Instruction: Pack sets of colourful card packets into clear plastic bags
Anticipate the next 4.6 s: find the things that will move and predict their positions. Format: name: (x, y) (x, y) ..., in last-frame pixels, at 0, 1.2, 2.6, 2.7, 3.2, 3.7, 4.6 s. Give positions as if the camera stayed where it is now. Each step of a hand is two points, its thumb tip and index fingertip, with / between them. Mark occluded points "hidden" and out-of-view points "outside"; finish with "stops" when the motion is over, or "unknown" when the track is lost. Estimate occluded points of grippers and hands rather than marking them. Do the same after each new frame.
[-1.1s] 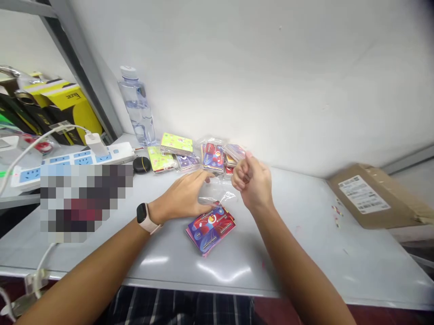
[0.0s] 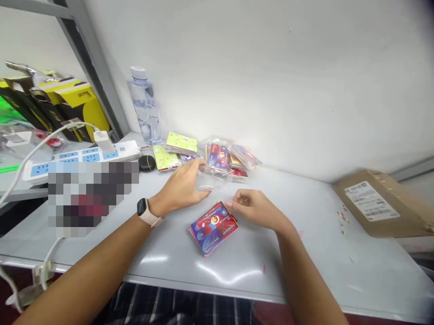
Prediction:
red and blue card packet: (213, 227) (231, 183) (212, 179) (207, 180) (206, 180) hidden hidden
red card packet with white logo: hidden (215, 225) (227, 205) (235, 182) (232, 178) (212, 183) (208, 179)
lime green card packet: hidden hidden (213, 224) (213, 224) (213, 224) (213, 224) (234, 175)
right hand: (226, 203)/(237, 210) (247, 175)/(251, 179) (240, 193)/(242, 193) (251, 178)/(253, 179) (245, 177)/(249, 174) (232, 189)/(226, 178) (249, 174)/(254, 179)

